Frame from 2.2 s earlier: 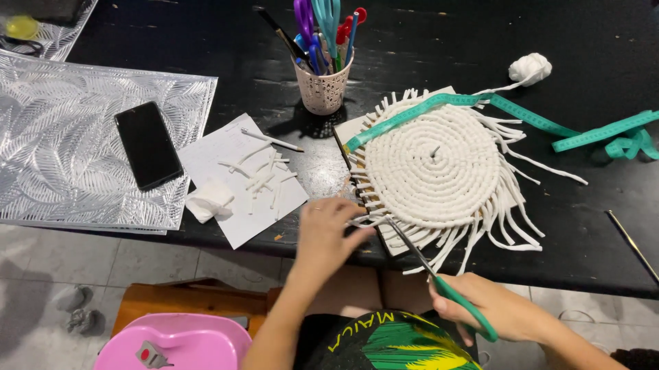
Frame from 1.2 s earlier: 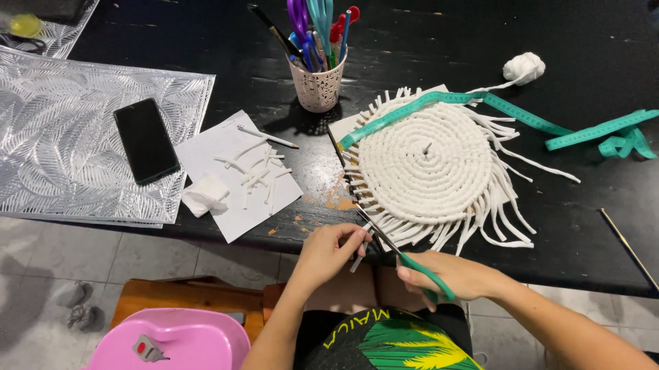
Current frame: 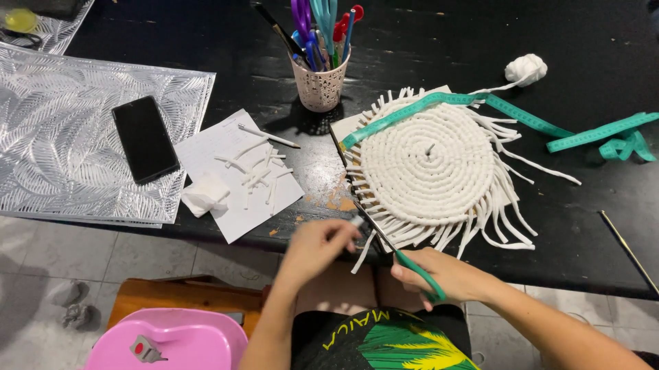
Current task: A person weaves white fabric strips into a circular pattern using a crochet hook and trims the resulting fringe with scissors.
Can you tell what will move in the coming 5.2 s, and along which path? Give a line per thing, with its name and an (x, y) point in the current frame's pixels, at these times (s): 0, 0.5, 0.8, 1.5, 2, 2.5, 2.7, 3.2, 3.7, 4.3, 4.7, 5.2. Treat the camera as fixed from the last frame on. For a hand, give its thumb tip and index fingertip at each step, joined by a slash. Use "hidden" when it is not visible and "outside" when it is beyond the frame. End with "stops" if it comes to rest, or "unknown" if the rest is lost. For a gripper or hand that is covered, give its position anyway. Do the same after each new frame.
green-handled scissors: (399, 256) (449, 272) (436, 283) (403, 257) (403, 255) (439, 270) (470, 277) (478, 288) (467, 275) (434, 255) (429, 253) (482, 261)
white fabric offcut: (356, 221) (287, 174) stops
short white fabric offcut: hidden hidden hidden hidden hidden hidden hidden hidden (400, 234) (396, 239) (395, 238) (307, 209)
left hand: (354, 228)/(360, 239) (382, 240)/(367, 232) (369, 233)/(367, 234) (369, 232)/(367, 235) (370, 234)/(369, 234) (335, 206)/(338, 210) (309, 197)/(298, 187) (388, 234)/(377, 227) (390, 239)/(386, 239) (392, 242)/(389, 243) (393, 242)/(389, 243) (353, 220)/(346, 218)
right hand: (391, 270)/(412, 282) (443, 292)/(454, 301) (434, 302)/(447, 311) (396, 269)/(416, 284) (394, 264)/(411, 281) (439, 289)/(446, 300) (469, 297)/(475, 308) (475, 309)/(476, 317) (476, 301)/(481, 300) (434, 272)/(454, 277) (428, 271)/(448, 270) (484, 288)/(493, 286)

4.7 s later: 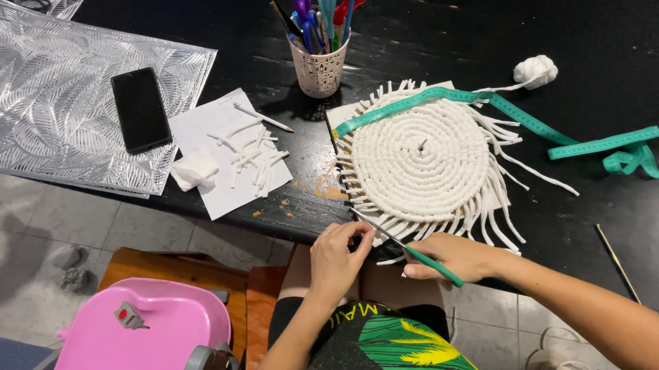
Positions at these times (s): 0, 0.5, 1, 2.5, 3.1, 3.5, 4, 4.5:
green-handled scissors: (408, 249) (458, 261) (463, 270) (428, 250) (425, 250) (424, 248) (426, 249) (504, 219)
short white fabric offcut: (372, 228) (282, 190) stops
left hand: (373, 234)/(368, 235) (335, 207)/(328, 205) (385, 232)/(377, 235) (388, 241)/(385, 238) (388, 241)/(384, 240) (388, 239)/(383, 240) (387, 240)/(383, 240) (282, 189)/(273, 168)
right hand: (404, 266)/(426, 267) (455, 287)/(468, 288) (463, 300)/(477, 298) (429, 279)/(453, 265) (427, 278)/(450, 263) (426, 276)/(445, 265) (427, 275)/(448, 266) (501, 244)/(494, 242)

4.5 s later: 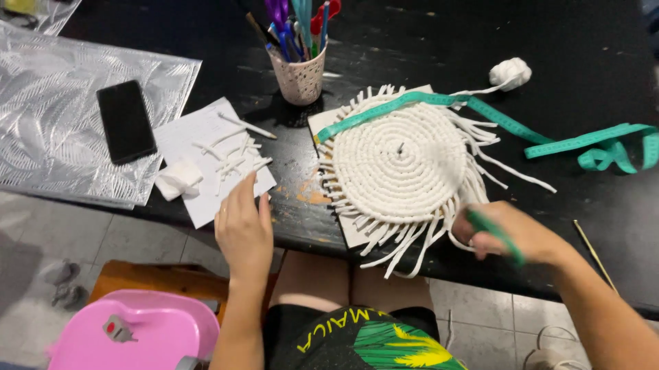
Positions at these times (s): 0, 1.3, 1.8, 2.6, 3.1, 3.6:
green-handled scissors: (478, 218) (435, 265) (413, 263) (374, 246) (375, 248) (434, 257)
left hand: (263, 196)/(253, 175) (339, 227)/(336, 229) (342, 232)/(340, 231) (344, 231)/(343, 233) (341, 232)/(341, 232) (357, 234)/(341, 222)
right hand: (474, 241)/(471, 241) (424, 292)/(445, 282) (414, 287)/(431, 286) (367, 267)/(388, 271) (369, 268)/(392, 268) (433, 285)/(446, 283)

